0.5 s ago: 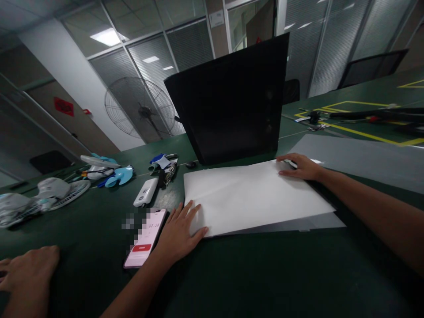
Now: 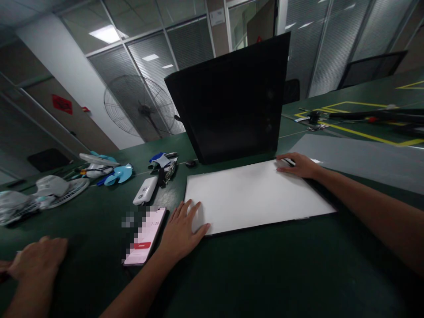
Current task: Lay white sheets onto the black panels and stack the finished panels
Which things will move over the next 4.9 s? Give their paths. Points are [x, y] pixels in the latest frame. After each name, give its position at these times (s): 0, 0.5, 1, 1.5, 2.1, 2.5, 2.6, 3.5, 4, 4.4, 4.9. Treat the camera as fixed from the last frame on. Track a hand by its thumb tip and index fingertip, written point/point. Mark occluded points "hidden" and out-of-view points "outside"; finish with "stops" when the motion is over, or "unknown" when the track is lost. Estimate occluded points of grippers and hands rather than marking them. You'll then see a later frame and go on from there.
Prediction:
glossy translucent sheet: [364, 161] [364, 161] [364, 161] [364, 161] [391, 181] [307, 195] [293, 197] [257, 200] [256, 197] stops
left hand: [208, 224]/[200, 203] [207, 223]/[199, 204] [207, 224]/[198, 205] [207, 223]/[196, 202] [208, 224]/[194, 203] [213, 224]/[199, 204] [209, 218]/[200, 203] [200, 214]/[200, 203] [200, 214]/[198, 204] [210, 223]/[200, 203] [218, 245]/[207, 206]
right hand: [278, 169]/[276, 159] [286, 161]/[283, 155] [287, 179]/[282, 166] [296, 173]/[292, 162] [327, 162]/[332, 165] [265, 206]/[262, 189] [258, 219]/[254, 199] [267, 234]/[249, 210] [267, 234]/[250, 208] [271, 233]/[251, 206] [271, 230]/[254, 214]

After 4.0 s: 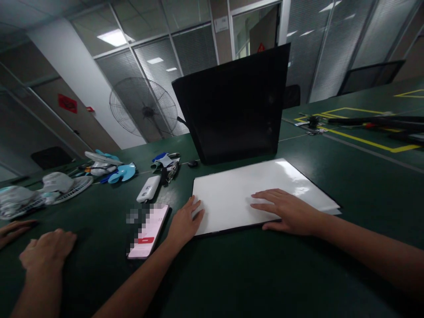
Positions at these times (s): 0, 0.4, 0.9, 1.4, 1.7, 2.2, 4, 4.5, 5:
flat black panel: [255, 198] [255, 198] [255, 198] [255, 198] [255, 197] [256, 203] hidden [360, 136] hidden
opaque white sheet: [254, 195] [254, 195] [254, 195] [254, 195] [252, 196] [255, 188] hidden hidden [385, 159]
glossy translucent sheet: [256, 195] [256, 194] [255, 194] [255, 195] [255, 194] [256, 188] hidden hidden [382, 163]
left hand: [202, 211]/[201, 202] [212, 219]/[203, 200] [219, 240]/[209, 204] [218, 240]/[209, 204] [216, 241]/[208, 203] [214, 234]/[218, 210] [208, 219]/[207, 206] [208, 219]/[205, 204] [195, 205]/[199, 201]
right hand: [266, 230]/[250, 206] [270, 229]/[252, 204] [270, 227]/[254, 211] [274, 230]/[264, 228] [275, 234]/[263, 229] [279, 228]/[266, 222] unknown

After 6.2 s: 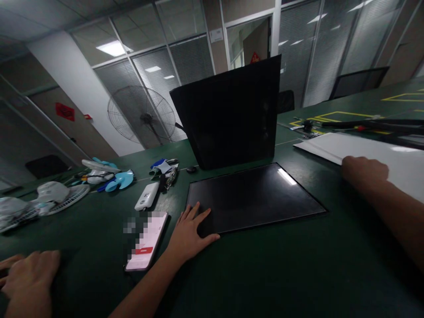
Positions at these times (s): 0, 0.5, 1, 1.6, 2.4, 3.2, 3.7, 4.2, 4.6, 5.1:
glossy translucent sheet: hidden [333, 187] [245, 197] [248, 196] [246, 198] [246, 198] [246, 198] hidden hidden hidden
frosted translucent sheet: hidden hidden [371, 175] [371, 175] [371, 175] [346, 186] [248, 212] [244, 198] [245, 199] [247, 196]

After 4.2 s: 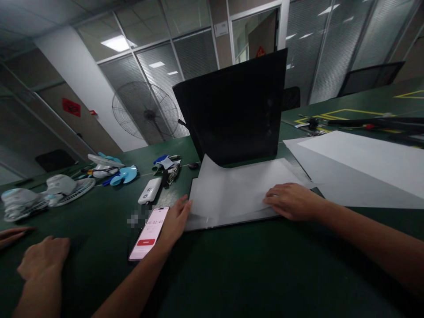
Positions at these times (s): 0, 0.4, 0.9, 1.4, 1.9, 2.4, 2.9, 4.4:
frosted translucent sheet: [358, 174] [358, 174] [358, 174] [371, 182] [302, 202] [255, 192] [252, 192] [251, 193]
left hand: [193, 207]/[192, 195] [190, 206]/[190, 194] [196, 214]/[200, 207] [203, 215]/[200, 207] [203, 213]/[200, 206] [198, 208]/[197, 201] [201, 215]/[198, 202] [202, 216]/[199, 199]
right hand: [275, 208]/[265, 205] [270, 218]/[260, 208] [297, 172]/[307, 163] [315, 165]/[319, 166] [255, 229]/[257, 223] [270, 229]/[271, 223] [276, 214]/[267, 203] [278, 174]/[275, 161]

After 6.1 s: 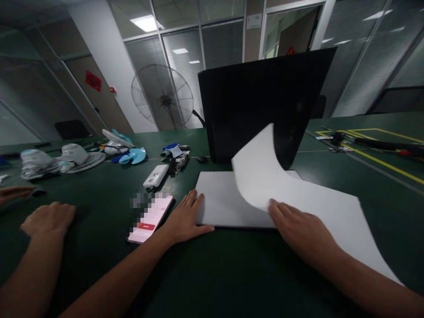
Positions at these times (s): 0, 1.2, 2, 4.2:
flat black panel: hidden hidden [264, 207] [387, 168]
opaque white sheet: [311, 208] [264, 199] [265, 191] hidden
left hand: [213, 229]/[203, 194] [202, 207]/[202, 194] [219, 235]/[219, 207] [206, 208]/[203, 196]
right hand: [280, 222]/[263, 211] [268, 231]/[257, 216] [280, 226]/[268, 218] outside

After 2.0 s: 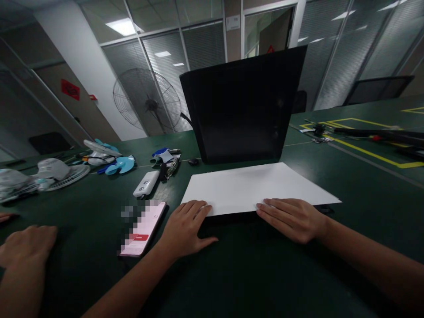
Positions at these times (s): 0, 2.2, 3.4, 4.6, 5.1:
flat black panel: [255, 203] [360, 153] [254, 212] stops
opaque white sheet: [253, 187] hidden [404, 170] stops
left hand: [214, 237]/[212, 208] [200, 211]/[196, 199] [210, 235]/[215, 208] [208, 230]/[210, 205] [207, 228]/[209, 205]
right hand: [271, 220]/[259, 214] outside/[423, 142] unknown

